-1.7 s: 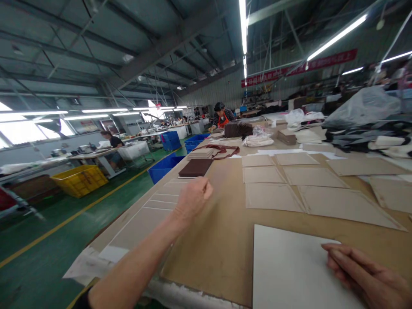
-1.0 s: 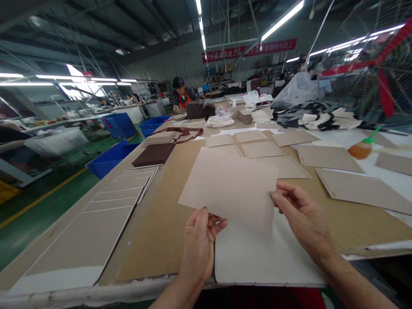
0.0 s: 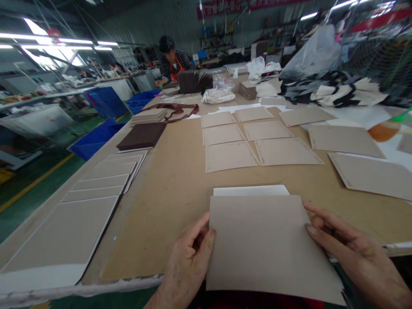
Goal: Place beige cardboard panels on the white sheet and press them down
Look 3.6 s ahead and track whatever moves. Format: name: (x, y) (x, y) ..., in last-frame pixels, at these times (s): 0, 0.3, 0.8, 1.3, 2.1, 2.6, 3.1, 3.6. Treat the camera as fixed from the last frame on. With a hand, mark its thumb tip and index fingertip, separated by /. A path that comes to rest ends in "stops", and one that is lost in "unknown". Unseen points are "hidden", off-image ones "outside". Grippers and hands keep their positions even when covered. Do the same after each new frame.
beige cardboard panel: (263, 243) (260, 228) (257, 225) (255, 224) (253, 224) (252, 221) (258, 221) (260, 218)
white sheet: (251, 191) (251, 191) (251, 191) (251, 191) (251, 191) (251, 191) (251, 191) (280, 272)
left hand: (212, 231)/(213, 215) (216, 218)/(218, 208) (218, 210)/(218, 202) (219, 210)/(217, 202) (219, 210)/(214, 201) (257, 278)/(246, 220) (250, 297)/(238, 225) (249, 295)/(237, 225)
right hand: (307, 226)/(301, 206) (299, 209)/(295, 197) (293, 205)/(290, 195) (291, 203)/(288, 195) (291, 203)/(284, 197) (264, 242)/(252, 207) (285, 191)/(280, 186) (286, 182)/(289, 182)

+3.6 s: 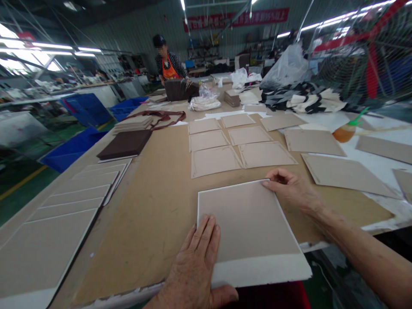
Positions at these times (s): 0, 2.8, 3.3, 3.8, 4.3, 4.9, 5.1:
beige cardboard panel: (243, 219) (47, 274) (35, 259) stops
white sheet: (257, 269) outside outside hidden hidden hidden hidden
left hand: (233, 297)/(221, 228) outside (132, 185)/(134, 177) (192, 167)/(189, 166) (193, 163)/(190, 165) (186, 164)/(186, 165) (192, 169)/(185, 163)

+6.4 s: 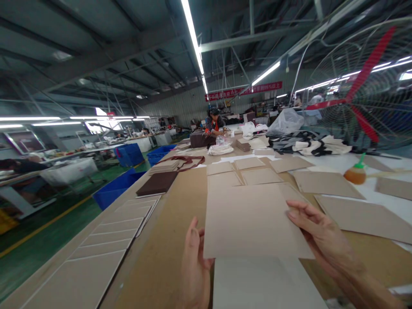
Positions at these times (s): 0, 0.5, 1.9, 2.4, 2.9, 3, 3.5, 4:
beige cardboard panel: (252, 221) (261, 275) (261, 273) (257, 273) (257, 273) (257, 273) (253, 270) (259, 270)
left hand: (196, 229)/(199, 218) (214, 259)/(211, 245) (219, 250)/(221, 242) (222, 249)/(222, 242) (223, 250)/(222, 241) (223, 250)/(222, 242) (235, 267)/(242, 256) outside/(231, 257)
right hand: (288, 212)/(288, 204) (300, 258)/(295, 246) (286, 249)/(288, 246) (286, 247)/(286, 245) (286, 246)/(286, 244) (286, 246)/(286, 244) (268, 259)/(252, 249) (285, 236)/(282, 224)

